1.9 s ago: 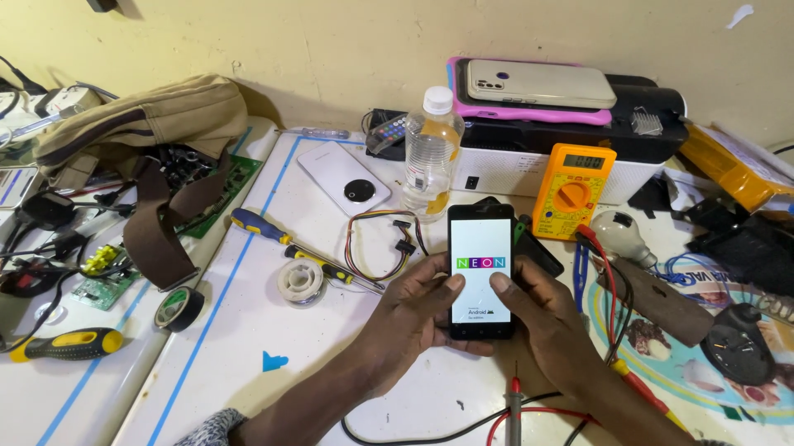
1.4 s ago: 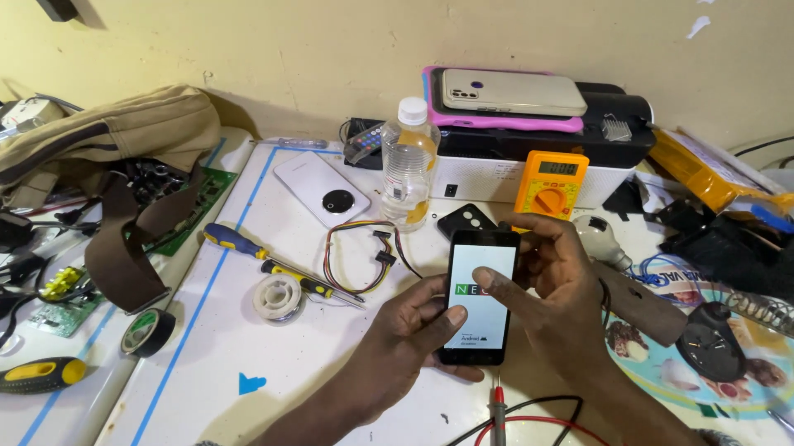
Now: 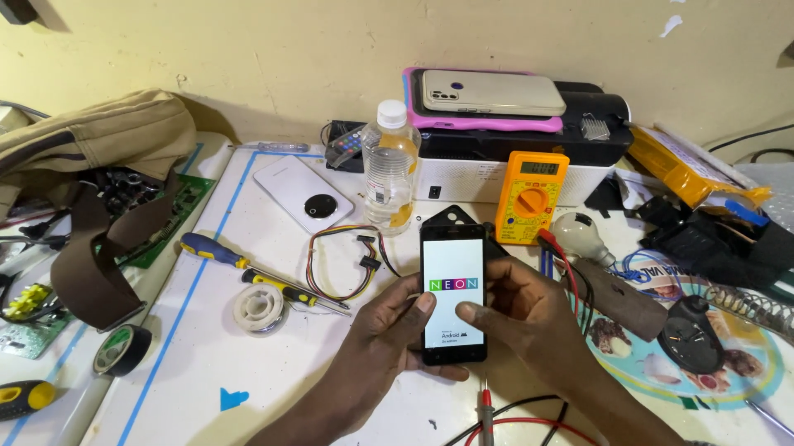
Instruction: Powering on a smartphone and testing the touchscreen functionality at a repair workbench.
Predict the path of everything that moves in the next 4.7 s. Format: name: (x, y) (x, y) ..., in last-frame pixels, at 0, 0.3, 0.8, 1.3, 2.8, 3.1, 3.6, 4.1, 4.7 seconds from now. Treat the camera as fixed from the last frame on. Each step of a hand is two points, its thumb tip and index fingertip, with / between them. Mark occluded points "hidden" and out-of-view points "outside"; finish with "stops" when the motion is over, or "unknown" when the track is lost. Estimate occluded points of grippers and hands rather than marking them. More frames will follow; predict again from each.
left hand: (431, 298)/(456, 280) (431, 295)/(454, 276) (447, 359)/(444, 273) (431, 299)/(452, 271) (435, 307)/(444, 273) (445, 368)/(443, 276) (443, 358)/(447, 276) (444, 356)/(447, 276) (445, 329)/(442, 272)
right hand: (461, 312)/(466, 286) (450, 359)/(451, 282) (468, 298)/(451, 291) (470, 296)/(454, 298) (461, 334)/(449, 284) (461, 317)/(452, 289) (478, 285)/(471, 309) (476, 284)/(470, 312) (467, 293)/(452, 293)

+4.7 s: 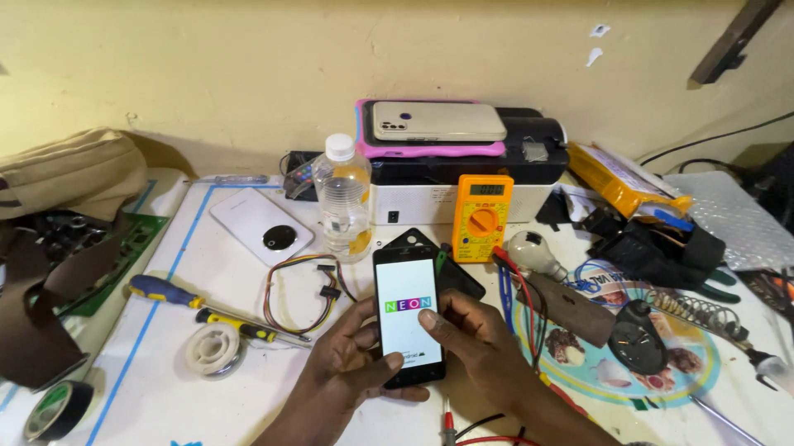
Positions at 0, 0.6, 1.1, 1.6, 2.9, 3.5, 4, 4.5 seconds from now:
black smartphone with NEON boot screen: (408, 316) (411, 305) (415, 314) (413, 311) (424, 291) stops
left hand: (402, 356)/(400, 297) (289, 255)/(301, 236) unknown
right hand: (423, 317)/(411, 318) (428, 303)/(429, 320) (428, 307)/(427, 323) (429, 304)/(428, 322) (436, 318)/(424, 289) (429, 349)/(429, 294) (432, 342)/(427, 294) (429, 351)/(427, 293)

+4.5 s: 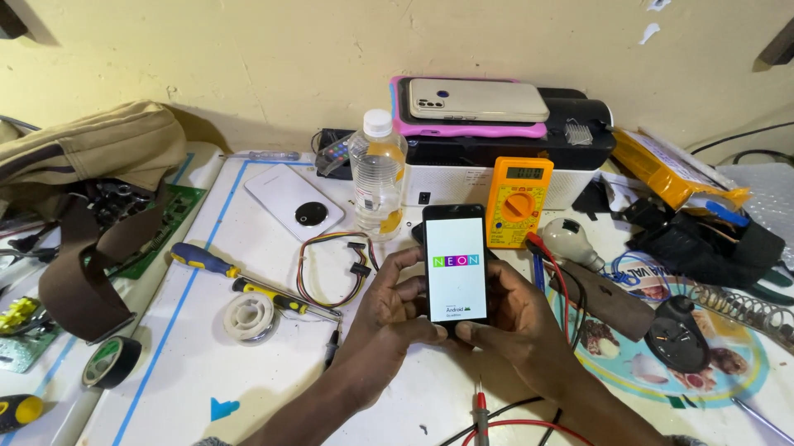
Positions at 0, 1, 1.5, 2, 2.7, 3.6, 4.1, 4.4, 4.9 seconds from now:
left hand: (442, 331)/(435, 254) (450, 326)/(447, 262) (446, 329)/(446, 262) (446, 339)/(445, 259) (438, 332)/(442, 257) (456, 338)/(443, 256) (455, 311)/(451, 254) (433, 278)/(454, 254) (432, 280)/(449, 255)
right hand: (459, 327)/(458, 270) (461, 317)/(458, 271) (458, 323)/(458, 274) (470, 331)/(461, 271) (476, 327)/(464, 259) (465, 317)/(463, 263) (472, 295)/(462, 264) (463, 302)/(461, 269) (451, 331)/(459, 263)

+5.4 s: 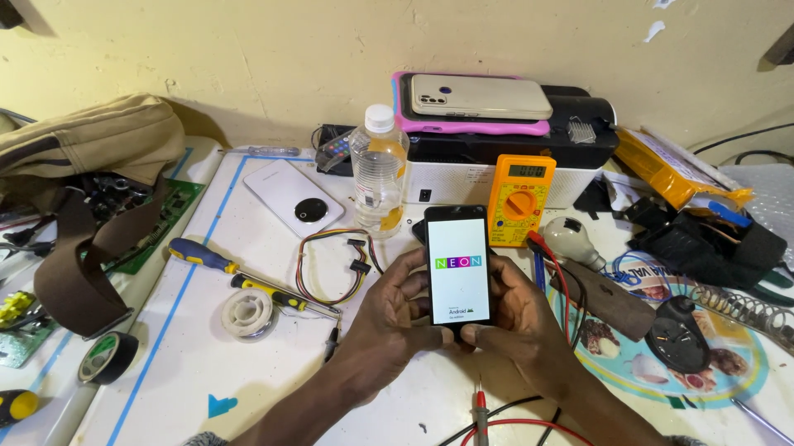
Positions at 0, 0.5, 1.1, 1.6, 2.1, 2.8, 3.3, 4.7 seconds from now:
left hand: (458, 341)/(443, 252) (458, 339)/(446, 252) (464, 343)/(446, 253) (460, 343)/(447, 254) (442, 283)/(453, 252) (452, 316)/(451, 252) (449, 317)/(451, 253) (417, 264)/(438, 239)
right hand: (460, 333)/(462, 262) (463, 332)/(463, 262) (463, 331)/(462, 264) (462, 333)/(463, 264) (472, 288)/(461, 269) (470, 296)/(461, 262) (469, 301)/(460, 261) (452, 332)/(443, 292)

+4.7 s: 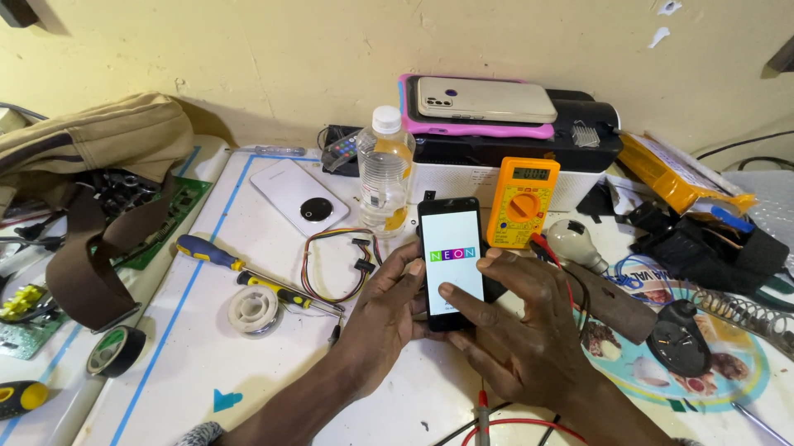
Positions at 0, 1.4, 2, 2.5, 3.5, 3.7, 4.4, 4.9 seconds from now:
black smartphone with NEON boot screen: (453, 264) (464, 276) (468, 282) (449, 291) (460, 291) (463, 289) (471, 279) (470, 280)
left hand: (422, 265)/(442, 241) (448, 291)/(458, 269) (470, 321)/(460, 260) (448, 233)/(439, 253) (315, 205)/(397, 215) (130, 156)/(260, 169) (463, 280)/(468, 267) (464, 288)/(460, 257)
right hand: (456, 333)/(448, 293) (481, 292)/(468, 272) (489, 280)/(466, 272) (475, 284)/(457, 291) (483, 282)/(467, 289) (483, 280)/(473, 296) (496, 276)/(476, 272) (478, 296)/(468, 269)

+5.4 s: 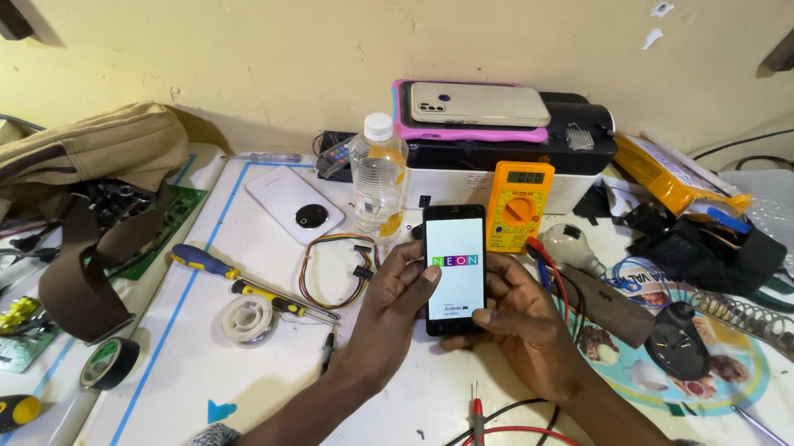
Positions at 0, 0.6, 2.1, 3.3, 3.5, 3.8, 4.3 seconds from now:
black smartphone with NEON boot screen: (455, 270) (475, 263) (515, 276) stops
left hand: (439, 273)/(444, 250) (465, 330)/(466, 242) (486, 332)/(489, 255) (496, 335)/(494, 255) stops
right hand: (476, 312)/(469, 260) (483, 309)/(485, 255) (531, 311)/(522, 264) (530, 335)/(522, 256) (528, 333)/(522, 254) (527, 336)/(521, 259) (516, 336)/(522, 259)

